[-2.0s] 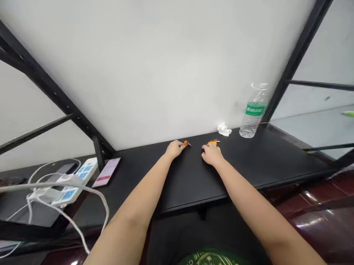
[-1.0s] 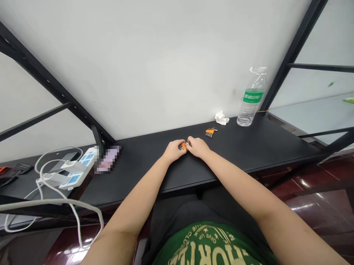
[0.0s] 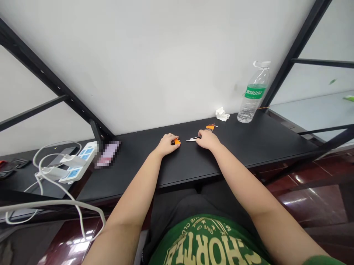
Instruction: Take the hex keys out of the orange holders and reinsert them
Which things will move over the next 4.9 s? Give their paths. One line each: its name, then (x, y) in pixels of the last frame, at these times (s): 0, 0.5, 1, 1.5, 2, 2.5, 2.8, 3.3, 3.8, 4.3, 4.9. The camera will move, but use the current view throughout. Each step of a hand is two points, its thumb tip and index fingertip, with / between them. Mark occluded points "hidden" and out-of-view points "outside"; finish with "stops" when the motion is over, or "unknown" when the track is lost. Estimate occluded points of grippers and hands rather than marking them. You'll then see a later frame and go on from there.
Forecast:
orange hex key holder: (177, 141) (177, 141) (178, 141) (179, 139) (181, 138) (186, 140) (186, 140) (185, 139) (183, 139) (184, 138) (176, 138)
large silver hex key: (191, 140) (186, 147) stops
left hand: (179, 145)/(180, 138) (179, 145)/(180, 139) (180, 145)/(180, 138) (181, 143)/(180, 134) (183, 143)/(182, 132) (187, 143)/(189, 131) (186, 143)/(188, 131) (185, 143)/(187, 133) (183, 144)/(184, 134) (184, 143)/(184, 132) (178, 141)/(177, 134)
right hand: (199, 139)/(199, 137) (203, 137)/(201, 138) (194, 142)/(193, 142) (196, 138)/(194, 138) (190, 140)/(190, 140) (188, 138)/(187, 138) (191, 137)/(190, 137) (194, 136)/(192, 136) (200, 137)/(198, 137) (189, 136)/(188, 137) (193, 139)/(190, 141)

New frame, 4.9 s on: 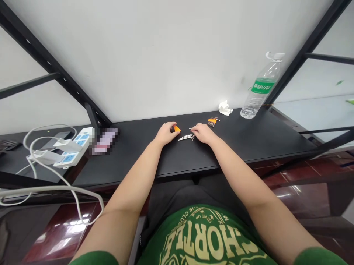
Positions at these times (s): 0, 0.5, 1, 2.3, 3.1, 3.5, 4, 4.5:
large silver hex key: (186, 138) (186, 138) (186, 138) (186, 138) (186, 138) (186, 138) (186, 136) (184, 128)
left hand: (179, 133)/(178, 125) (180, 133)/(178, 125) (179, 134)/(178, 126) (179, 134)/(178, 126) (176, 131)/(177, 120) (176, 127)/(175, 115) (176, 128)/(175, 115) (178, 129)/(178, 115)
right hand: (194, 131)/(191, 133) (200, 128)/(196, 130) (203, 127)/(199, 128) (189, 138)/(189, 137) (190, 136)/(191, 137) (191, 136)/(191, 136) (193, 135)/(192, 136) (192, 127)/(188, 128)

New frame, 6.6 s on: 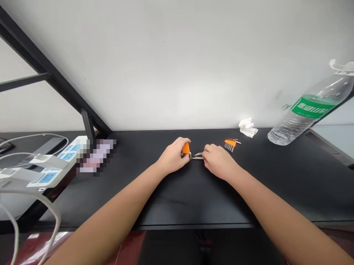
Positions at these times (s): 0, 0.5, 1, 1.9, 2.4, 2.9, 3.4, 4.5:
orange hex key holder: (186, 149) (184, 152) (185, 151) (189, 154) stops
large silver hex key: (190, 155) (189, 156) (192, 156) (194, 159) (196, 164) hidden hidden hidden
left hand: (187, 155)/(192, 144) (186, 157)/(189, 148) (187, 157)/(190, 146) (190, 160)/(192, 147) (192, 163)/(196, 152) (192, 162)/(195, 150) stops
right hand: (207, 158)/(207, 161) (200, 154)/(197, 158) (204, 151)/(198, 153) (207, 151)/(200, 154) (202, 160)/(195, 158) (197, 164)/(194, 161) (210, 158)/(210, 162) (206, 157)/(204, 161)

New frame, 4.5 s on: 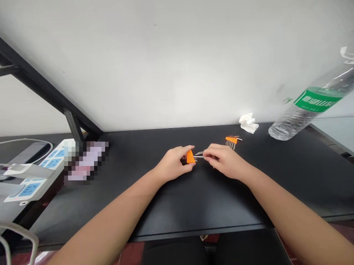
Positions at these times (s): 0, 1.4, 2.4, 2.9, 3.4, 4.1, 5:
orange hex key holder: (190, 157) (192, 158) (192, 153) (193, 154) (194, 158) (196, 161) (194, 157)
left hand: (193, 163)/(196, 148) (194, 164)/(198, 148) (194, 159)/(195, 143) (196, 160)/(198, 147) (197, 163)/(199, 150) (200, 168)/(202, 159) (197, 165)/(198, 147)
right hand: (209, 157)/(207, 162) (209, 156)/(205, 157) (214, 157)/(215, 159) (210, 152)/(206, 155) (210, 153)/(205, 156) (207, 161)/(201, 158) (216, 160)/(217, 160)

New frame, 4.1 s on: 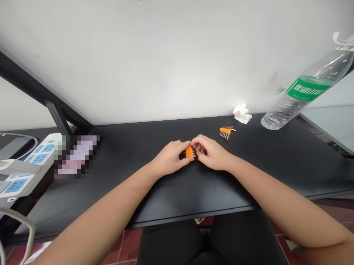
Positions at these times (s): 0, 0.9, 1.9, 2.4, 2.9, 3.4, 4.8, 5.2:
left hand: (193, 159)/(195, 150) (190, 156)/(191, 138) (190, 156)/(191, 140) (190, 157)/(192, 141) (192, 159)/(195, 147) (193, 159)/(196, 146) (191, 158)/(193, 143) (192, 160)/(195, 145)
right hand: (200, 152)/(194, 149) (210, 151)/(210, 151) (208, 146)/(207, 149) (204, 148)/(203, 151) (199, 149)/(194, 152) (194, 149)/(195, 149) (201, 153)/(200, 152) (200, 148)/(196, 152)

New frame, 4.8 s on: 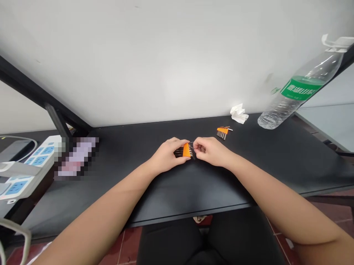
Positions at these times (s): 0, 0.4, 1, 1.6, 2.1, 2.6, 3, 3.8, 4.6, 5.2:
orange hex key holder: (186, 150) (187, 153) (191, 157) (185, 149) (185, 150) (186, 153) stops
left hand: (188, 158)/(190, 144) (189, 160)/(192, 146) (194, 167)/(198, 151) (188, 157)/(186, 139) (188, 158)/(188, 146) (189, 161)/(189, 147) (189, 161)/(190, 144) (190, 162)/(191, 148) stops
right hand: (198, 153)/(197, 152) (197, 148)/(193, 152) (193, 153)/(197, 145) (202, 144)/(200, 146) (201, 148)/(199, 149) (199, 148)/(196, 152) stops

